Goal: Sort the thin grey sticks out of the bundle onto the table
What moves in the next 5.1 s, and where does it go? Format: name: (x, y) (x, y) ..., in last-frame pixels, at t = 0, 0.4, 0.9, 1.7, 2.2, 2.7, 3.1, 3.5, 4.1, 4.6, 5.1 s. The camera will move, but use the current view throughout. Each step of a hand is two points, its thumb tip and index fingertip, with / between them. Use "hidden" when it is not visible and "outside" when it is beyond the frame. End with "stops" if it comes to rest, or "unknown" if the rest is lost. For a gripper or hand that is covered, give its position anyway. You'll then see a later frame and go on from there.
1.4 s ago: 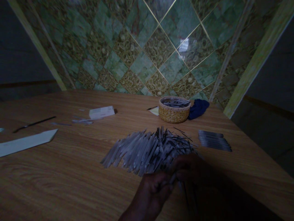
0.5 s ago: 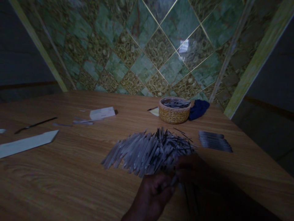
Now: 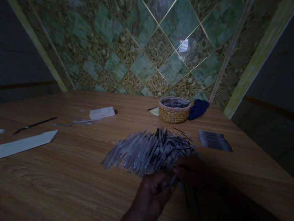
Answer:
thin grey stick with dark tip: hidden hidden hidden hidden hidden hidden (158, 175) (157, 174) (155, 173) (152, 169) (152, 170)
left hand: (172, 188)/(165, 194) (170, 187)/(166, 196) (168, 181)/(171, 184) (169, 179)/(170, 183) (170, 179)/(171, 178) (165, 173)/(166, 175) (159, 165)/(156, 166) (158, 163)/(155, 165) (156, 160)/(151, 162) (153, 158)/(150, 162) (153, 158)/(149, 161)
right hand: (175, 171)/(183, 178) (177, 173)/(179, 178) (173, 169)/(183, 176) (173, 165)/(184, 174) (174, 164)/(185, 173) (175, 163)/(184, 175) (184, 183)/(189, 181) (177, 184)/(175, 175) (170, 185)/(171, 181) (171, 183)/(173, 177) (170, 178)/(171, 180)

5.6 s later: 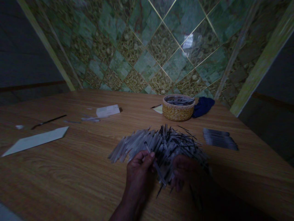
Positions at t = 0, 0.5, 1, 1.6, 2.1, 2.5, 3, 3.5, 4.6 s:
thin grey stick with dark tip: (155, 164) (154, 162) (154, 162) (155, 162) (156, 162) (157, 162) (157, 161) (156, 162) (174, 182)
left hand: (155, 153)/(153, 156) (154, 152)/(151, 154) (152, 151)/(148, 152) (153, 152)/(148, 152) (155, 153)/(150, 157) (157, 153)/(153, 155) (157, 154)/(155, 157) (158, 155)/(156, 158) (180, 187)/(178, 197)
right hand: (172, 171)/(174, 171) (171, 177)/(172, 174) (169, 181)/(170, 181) (169, 182)/(169, 181) (168, 180)/(170, 181) (168, 177)/(170, 179) (168, 178)/(169, 181) (168, 179)/(169, 181) (181, 200)/(178, 199)

